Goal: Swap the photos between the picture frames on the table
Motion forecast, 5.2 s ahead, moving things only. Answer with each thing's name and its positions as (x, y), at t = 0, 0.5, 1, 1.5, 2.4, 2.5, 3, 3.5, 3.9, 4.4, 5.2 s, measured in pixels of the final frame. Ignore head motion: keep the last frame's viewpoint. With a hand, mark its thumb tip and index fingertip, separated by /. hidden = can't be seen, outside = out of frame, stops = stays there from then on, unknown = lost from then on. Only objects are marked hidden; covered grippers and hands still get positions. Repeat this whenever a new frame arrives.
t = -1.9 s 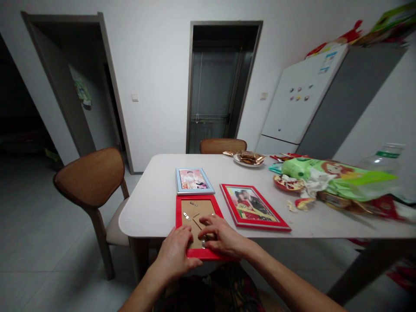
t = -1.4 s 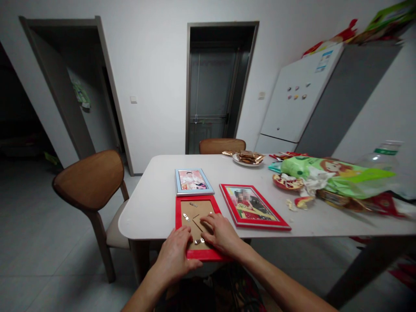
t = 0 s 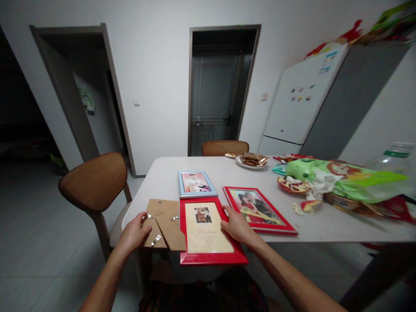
purple wedding photo with cream back: (206, 226) (205, 224) (195, 205) (176, 225) (177, 224) (177, 220) (195, 214) (211, 225) (208, 225) stops
left hand: (149, 225)/(148, 214) (212, 250)/(206, 226) (196, 231)/(197, 211) (160, 239)/(158, 225) (182, 252)/(186, 228) (181, 247)/(187, 222) (184, 221)/(185, 212) (198, 250)/(195, 229) (206, 272)/(201, 239) (209, 268)/(203, 239) (159, 245)/(159, 227)
right hand: (225, 221)/(222, 206) (223, 215)/(224, 201) (219, 210)/(221, 196) (224, 218)/(223, 214) (194, 220)/(192, 204) (191, 214)/(192, 197) (207, 212)/(204, 204) (220, 215)/(212, 205) (217, 212)/(211, 206) (214, 216)/(214, 207) (177, 240)/(172, 223)

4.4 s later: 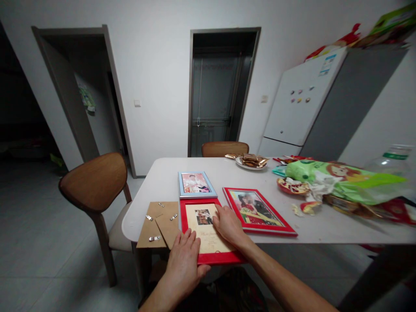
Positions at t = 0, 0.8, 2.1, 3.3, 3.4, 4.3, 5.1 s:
brown backing board with stand: (160, 224) (165, 222) (206, 227) (205, 224) (204, 224) (204, 230) (206, 226)
left hand: (209, 268)/(203, 240) (159, 246)/(159, 227) (208, 266)/(203, 245) (204, 263)/(201, 243) (204, 263)/(201, 244) (205, 274)/(201, 255) (207, 263)/(211, 240)
right hand: (214, 216)/(214, 208) (177, 240)/(173, 223) (217, 221)/(218, 222) (208, 237)/(199, 230) (203, 229)/(195, 222) (198, 206)/(200, 209) (227, 208)/(223, 206)

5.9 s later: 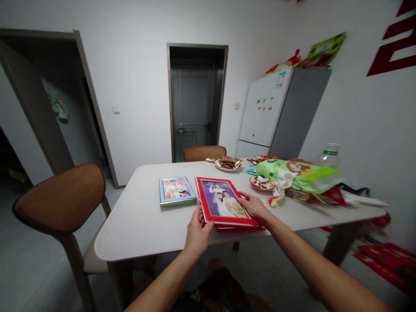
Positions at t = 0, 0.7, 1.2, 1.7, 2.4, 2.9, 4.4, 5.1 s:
red picture frame: (225, 202) (231, 207) stops
purple wedding photo with cream back: (224, 201) (232, 207) stops
light blue picture frame: (177, 189) (177, 189) (176, 197) (168, 216) (168, 223) (181, 234) stops
brown backing board with stand: hidden hidden hidden hidden (157, 222) (168, 231) stops
pink wedding photo with cream back: (176, 188) (176, 188) (176, 196) (168, 214) hidden hidden hidden hidden
left hand: (213, 219)/(205, 204) (194, 220)/(189, 209) (177, 222)/(174, 205) (192, 242)/(189, 221) (147, 225)/(143, 215) (159, 253)/(154, 236) (160, 246)/(158, 231) (162, 243)/(159, 231)
right hand: (237, 198)/(235, 192) (207, 200)/(205, 194) (188, 217)/(183, 210) (193, 216)/(193, 210) (186, 220)/(191, 208) (198, 225)/(195, 215) (180, 253)/(177, 254) (184, 237)/(181, 225)

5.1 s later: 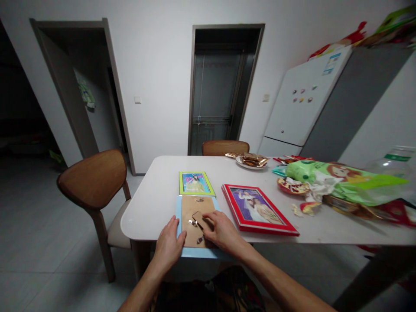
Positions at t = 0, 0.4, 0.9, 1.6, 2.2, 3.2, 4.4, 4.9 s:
brown backing board with stand: (199, 221) (173, 217) (151, 221) (144, 221) stops
pink wedding photo with cream back: hidden hidden (203, 224) (204, 219) (170, 215) (167, 221) (193, 210) (202, 221)
left hand: (183, 231)/(179, 219) (158, 216)/(159, 217) (136, 221)/(134, 215) (200, 244)/(194, 222) (159, 224)/(155, 212) (173, 246)/(172, 228) (179, 219)/(178, 210) (190, 249)/(189, 230)
right hand: (205, 229)/(202, 217) (201, 218)/(199, 209) (215, 221)/(216, 212) (222, 213)/(221, 198) (220, 215)/(218, 206) (204, 221)/(201, 210) (210, 207)/(203, 204) (214, 210)/(207, 210)

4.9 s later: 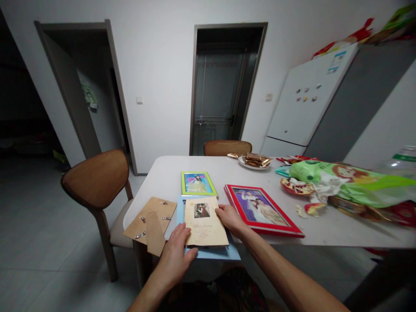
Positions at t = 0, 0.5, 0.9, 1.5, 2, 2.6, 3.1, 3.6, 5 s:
brown backing board with stand: (151, 221) (151, 221) (151, 221) (151, 221) (152, 219) (164, 216) (205, 224) stops
left hand: (193, 249)/(191, 230) (200, 256)/(195, 236) (200, 264)/(197, 238) (168, 254)/(170, 228) (154, 250)/(158, 227) (164, 240)/(162, 217) (198, 246)/(197, 232) (204, 267)/(200, 243) (202, 264)/(198, 240)
right hand: (217, 210)/(210, 211) (211, 212)/(215, 209) (208, 215)/(210, 202) (193, 221)/(191, 213) (154, 239)/(161, 224) (186, 233)/(178, 219) (220, 239)/(210, 229) (219, 229)/(214, 223) (203, 205)/(202, 208)

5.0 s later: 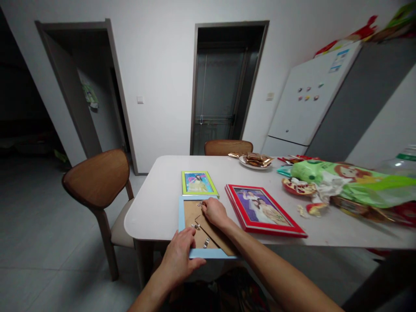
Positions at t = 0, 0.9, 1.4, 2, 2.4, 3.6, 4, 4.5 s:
left hand: (202, 264)/(199, 240) (203, 264)/(197, 235) (202, 263)/(198, 236) (202, 264)/(198, 240) (201, 261)/(195, 253) (200, 261)/(194, 250) (200, 260)/(195, 249) (201, 262)/(199, 248)
right hand: (203, 205)/(203, 207) (197, 201)/(198, 202) (195, 200)/(197, 201) (202, 225)/(198, 225) (189, 228)/(187, 229) (204, 232)/(195, 233) (213, 249)/(202, 252) (227, 229)/(218, 220)

